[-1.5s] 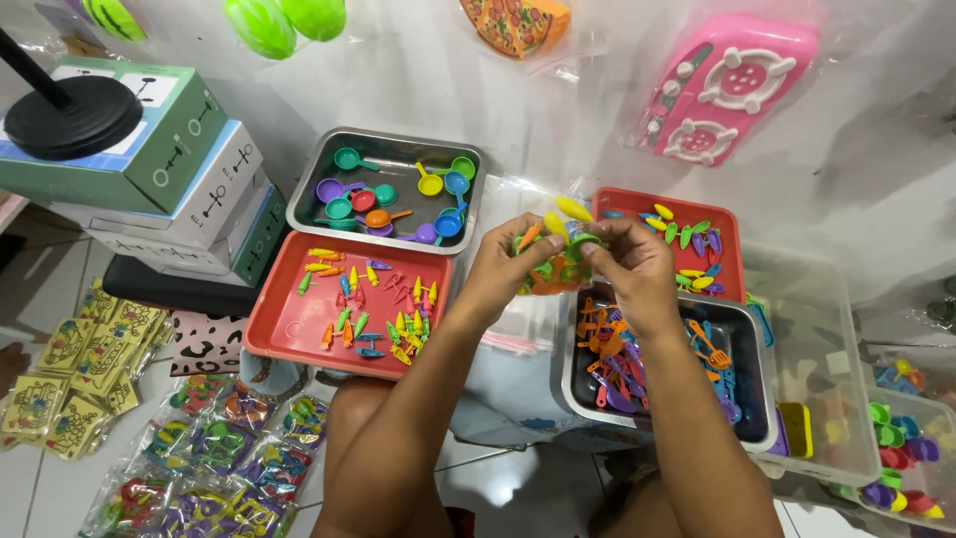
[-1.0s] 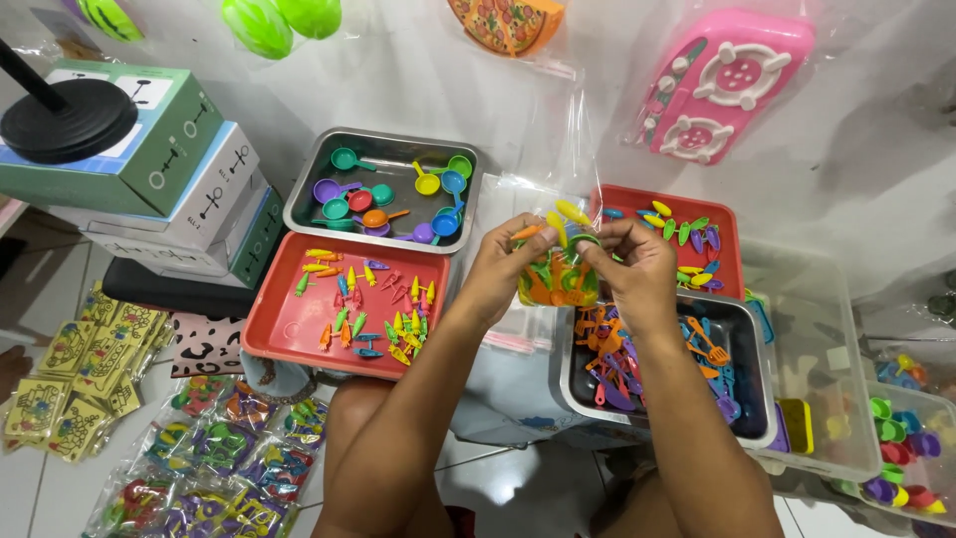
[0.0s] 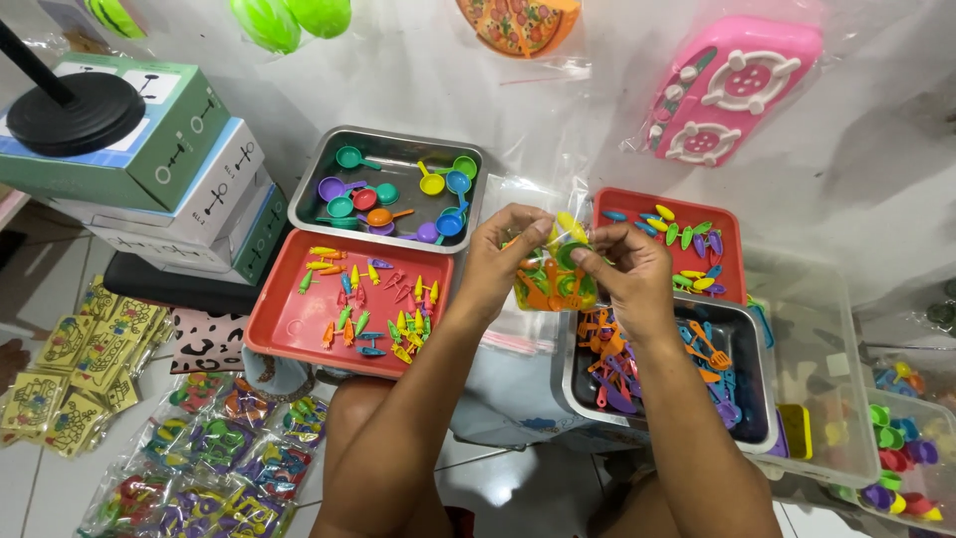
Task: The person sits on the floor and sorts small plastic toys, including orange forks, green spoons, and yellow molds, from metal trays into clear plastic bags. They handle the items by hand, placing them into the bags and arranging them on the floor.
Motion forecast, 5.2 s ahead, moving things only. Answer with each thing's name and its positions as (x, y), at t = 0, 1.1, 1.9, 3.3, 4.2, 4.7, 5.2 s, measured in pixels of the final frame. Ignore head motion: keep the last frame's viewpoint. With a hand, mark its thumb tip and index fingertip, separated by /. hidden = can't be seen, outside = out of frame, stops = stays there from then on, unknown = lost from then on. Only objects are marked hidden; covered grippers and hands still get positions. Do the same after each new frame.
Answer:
clear bag of colorful toys: (556, 269) (553, 270) (551, 275) (567, 277) stops
left hand: (546, 226)/(545, 219) (551, 232)/(550, 228) (552, 250)/(553, 232) (571, 291)/(568, 269) (584, 286)/(578, 267) (582, 290)/(575, 265) (583, 295)/(579, 266)
right hand: (573, 255)/(587, 242) (577, 258)/(590, 239) (583, 254)/(581, 251) (600, 259)/(599, 248) (614, 231)/(605, 236) (604, 242)/(602, 235) (612, 251)/(604, 246)

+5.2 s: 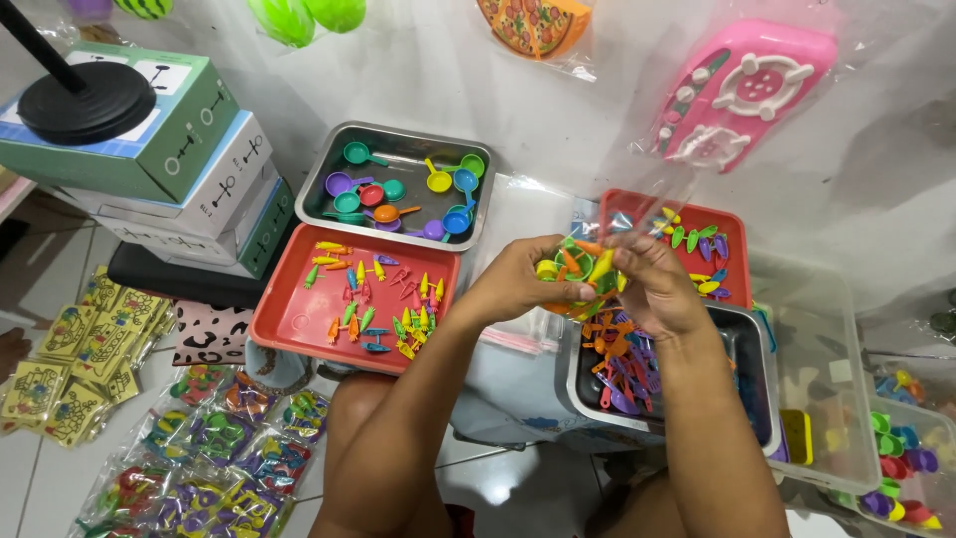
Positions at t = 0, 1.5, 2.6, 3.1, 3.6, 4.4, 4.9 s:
clear bag of colorful toys: (580, 275) (589, 276) (577, 261) (571, 271) (591, 286) (606, 242) (607, 234)
left hand: (590, 297)/(586, 268) (586, 281)/(590, 247) (556, 228)/(549, 217) (557, 238)/(545, 212) (577, 309)/(550, 174) (593, 291)/(591, 228) (593, 289)/(597, 242)
right hand: (618, 253)/(611, 248) (629, 244)/(624, 233) (625, 237)/(629, 222) (622, 241)/(629, 226) (631, 245)/(641, 237) (608, 260)/(613, 225) (610, 255)/(615, 221)

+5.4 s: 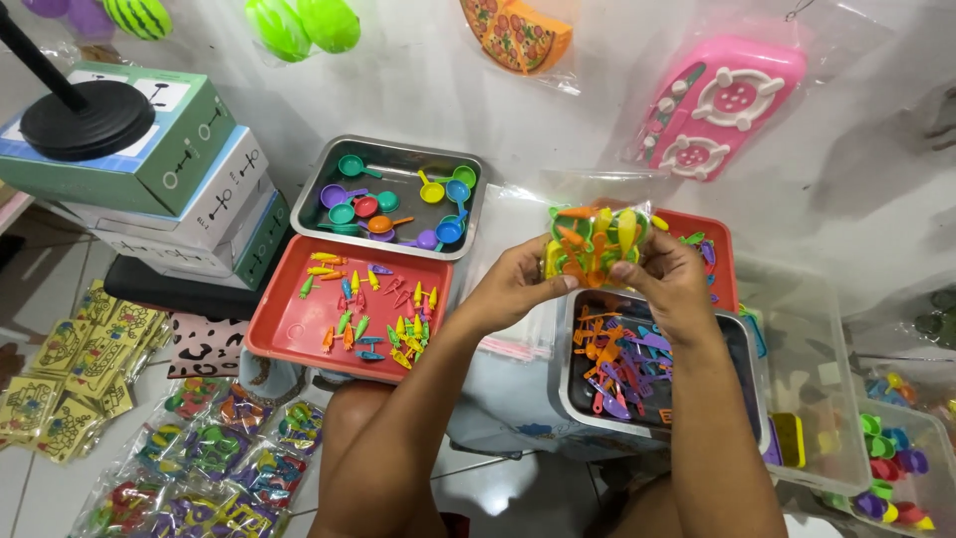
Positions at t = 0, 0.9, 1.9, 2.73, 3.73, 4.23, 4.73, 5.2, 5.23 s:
clear bag of colorful toys: (597, 245) (598, 326) (604, 328) (247, 391) outside outside outside hidden hidden
left hand: (581, 282)/(584, 255) (579, 354)/(578, 335) (581, 351)/(582, 335) (262, 427)/(246, 402) outside outside outside (129, 420)/(90, 385) (162, 397)/(126, 360)
right hand: (614, 268)/(622, 249) (612, 270)/(615, 264) (618, 263)/(626, 267) (510, 438)/(515, 408) unknown

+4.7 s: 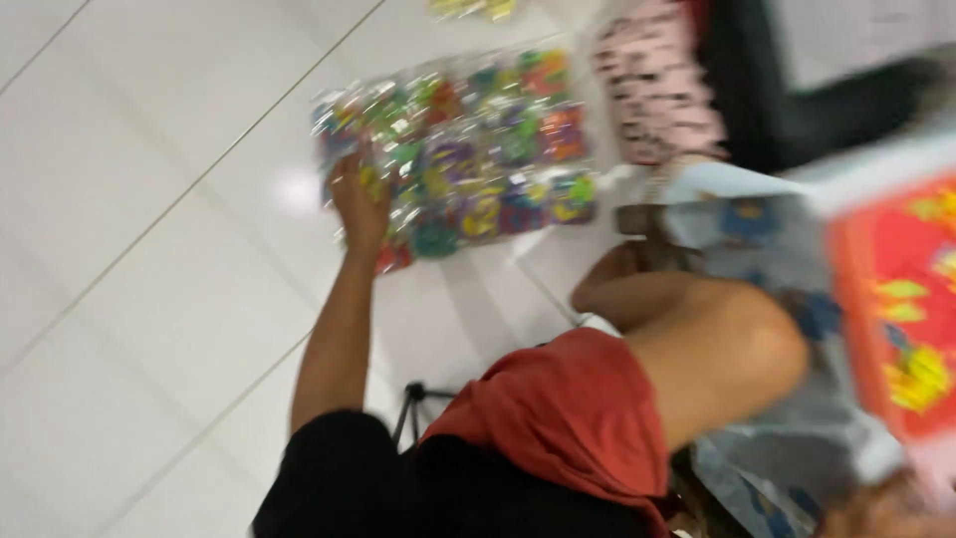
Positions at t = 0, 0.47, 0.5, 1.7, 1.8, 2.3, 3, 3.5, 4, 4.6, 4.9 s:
left hand: (389, 181)/(365, 149) outside (865, 5)/outside outside outside outside outside outside outside outside outside
right hand: (917, 462)/outside outside outside outside outside outside outside outside outside outside outside

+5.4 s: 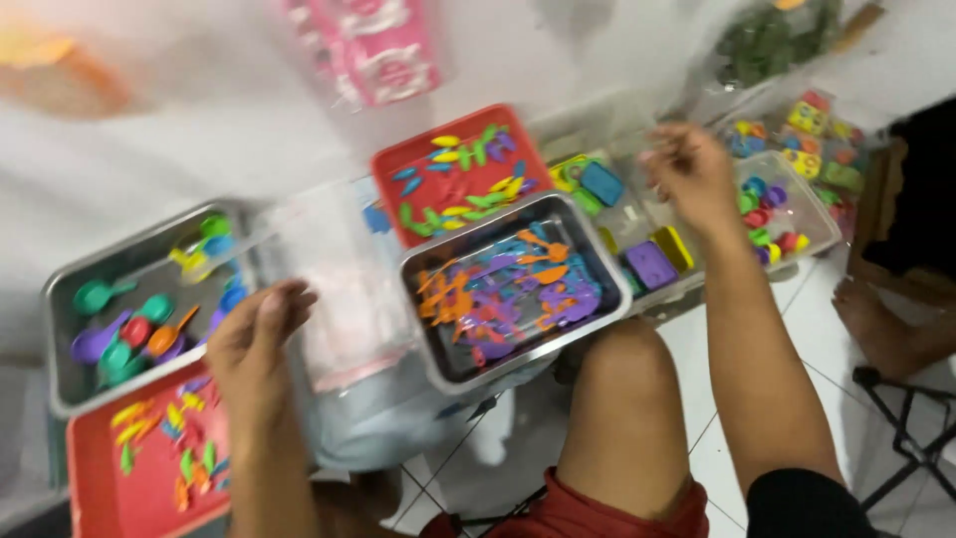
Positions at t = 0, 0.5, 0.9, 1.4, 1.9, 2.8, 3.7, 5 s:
clear plastic bag: (254, 269) (301, 244) (287, 241) (285, 246) (305, 311) (310, 329) (324, 349) (310, 322)
yellow toy stove: (571, 169) (571, 169) (590, 158) (584, 155) (457, 186) (425, 221) (397, 251) (368, 270)
left hand: (273, 298)/(284, 288) (295, 287)/(306, 278) (297, 285)/(305, 278) (296, 293)/(309, 285) (273, 320)/(275, 297) (320, 349)/(314, 339) (339, 350)/(341, 339) (334, 339)/(324, 293)
right hand: (644, 165)/(650, 137) (584, 255)/(550, 206) (611, 193)/(604, 177) (591, 170)/(593, 159) (470, 197)/(464, 182) (400, 255)/(392, 232) (386, 264)/(383, 250) (345, 292)/(318, 241)

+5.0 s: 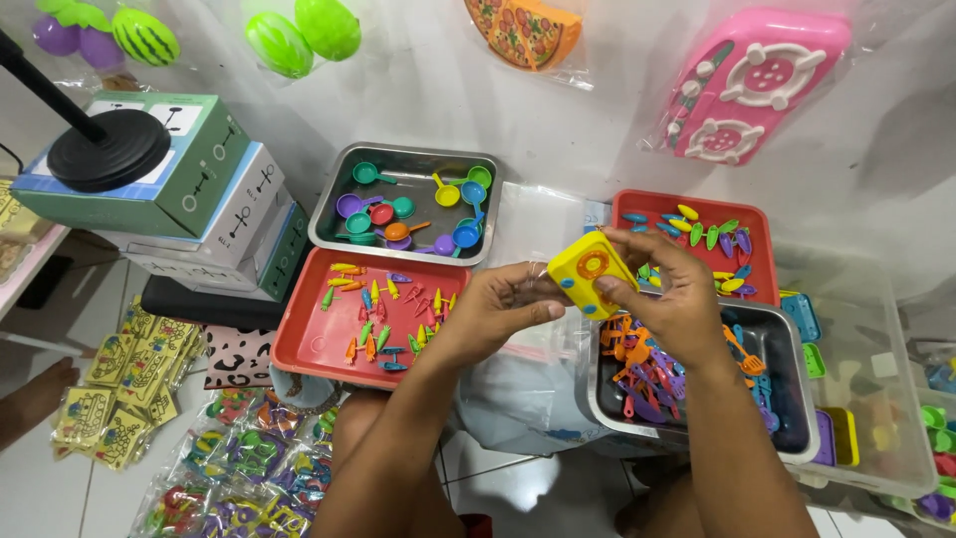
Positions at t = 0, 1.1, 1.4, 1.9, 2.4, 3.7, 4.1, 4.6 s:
clear plastic bag: (550, 287) (554, 295) (566, 306) (566, 308) (573, 299) (587, 276) (589, 276) (601, 280)
yellow toy stove: (593, 275) (587, 283) (583, 280) (575, 296) (574, 276) (581, 283) (586, 287) (593, 284)
left hand: (559, 311)/(569, 272) (555, 304)/(564, 271) (560, 298)/(569, 268) (568, 294)/(576, 254) (550, 269)/(557, 243) (567, 299)/(571, 283) (571, 305)/(575, 291) (574, 295)/(580, 273)
right hand: (595, 282)/(604, 233) (592, 284)/(589, 238) (588, 283)/(593, 251) (584, 285)/(578, 272) (590, 282)/(591, 254) (611, 268)/(611, 258) (618, 272)/(616, 263) (618, 268)/(624, 268)

